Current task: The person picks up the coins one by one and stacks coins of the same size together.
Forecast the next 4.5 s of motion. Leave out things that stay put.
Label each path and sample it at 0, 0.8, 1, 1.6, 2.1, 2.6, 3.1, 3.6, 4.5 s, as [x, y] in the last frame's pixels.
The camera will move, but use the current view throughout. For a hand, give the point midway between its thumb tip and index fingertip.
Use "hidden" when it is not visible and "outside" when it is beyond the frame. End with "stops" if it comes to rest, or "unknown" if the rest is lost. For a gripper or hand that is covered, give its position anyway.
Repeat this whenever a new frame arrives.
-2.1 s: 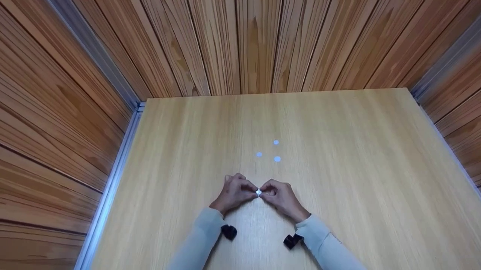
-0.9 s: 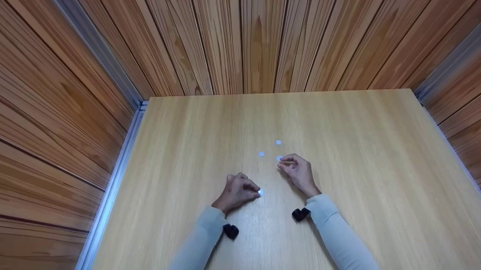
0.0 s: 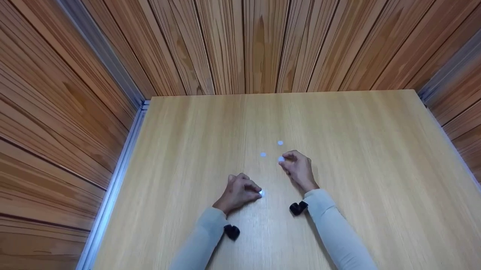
large silver coin: [281, 159] [281, 160] [281, 161] [280, 163] [279, 166] [278, 167] [277, 167] [278, 165] [280, 171]
right hand: [284, 160] [285, 160] [285, 161] [284, 163] [283, 166] [281, 168] [282, 169] [282, 166] [283, 172]

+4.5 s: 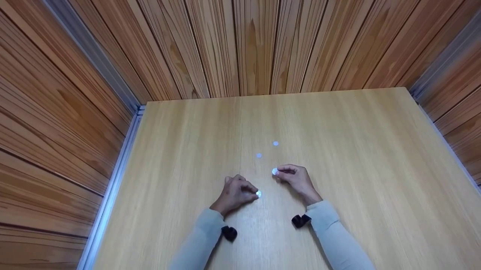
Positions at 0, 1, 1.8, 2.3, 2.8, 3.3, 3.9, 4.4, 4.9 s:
large silver coin: [275, 172] [275, 182] [262, 194] stops
right hand: [279, 172] [280, 183] [269, 195] [266, 195] stops

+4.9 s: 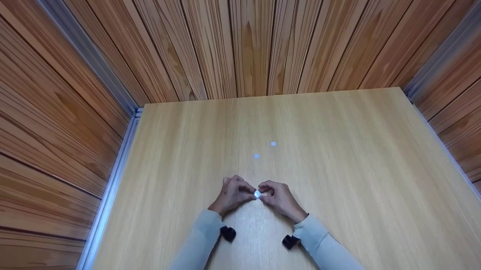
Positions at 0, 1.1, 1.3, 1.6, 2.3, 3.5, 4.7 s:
right hand: [262, 192] [262, 192] [262, 192] [263, 191] [267, 179] [265, 157] [260, 155]

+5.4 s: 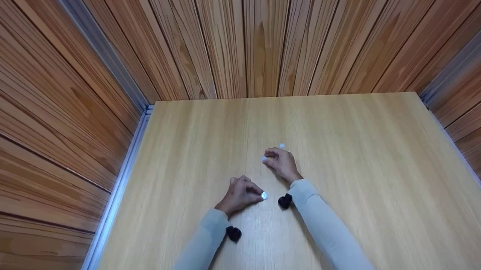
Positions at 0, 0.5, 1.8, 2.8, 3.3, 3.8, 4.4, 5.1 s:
small silver coin: [264, 159] [264, 162] [277, 177] [281, 193] stops
right hand: [268, 156] [268, 159] [280, 176] [283, 193] stops

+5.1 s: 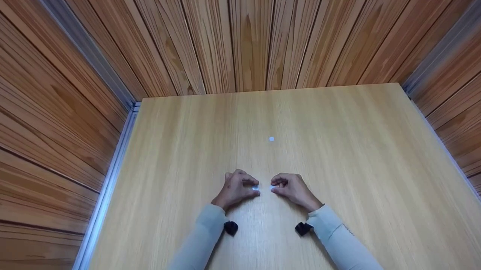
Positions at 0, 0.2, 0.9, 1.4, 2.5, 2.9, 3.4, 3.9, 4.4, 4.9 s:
left hand: [263, 189] [266, 188] [274, 187] stops
right hand: [275, 187] [275, 187] [277, 187] [276, 187] [283, 172] [284, 158] [282, 146] [277, 140] stops

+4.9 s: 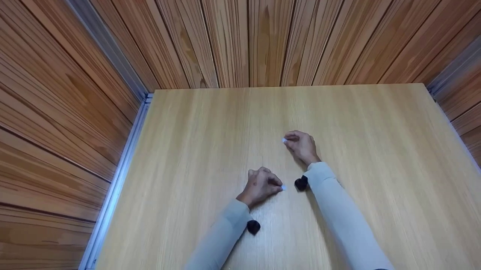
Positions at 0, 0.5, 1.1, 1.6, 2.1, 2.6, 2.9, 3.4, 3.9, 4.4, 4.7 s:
small silver coin: [284, 140] [286, 147] [288, 153] [290, 157] [290, 165] [292, 171] [292, 174] [292, 179] [291, 184] [288, 187] [288, 187]
right hand: [288, 139] [290, 146] [292, 152] [293, 157] [293, 164] [295, 170] [295, 173] [295, 178] [295, 183] [292, 187] [292, 187]

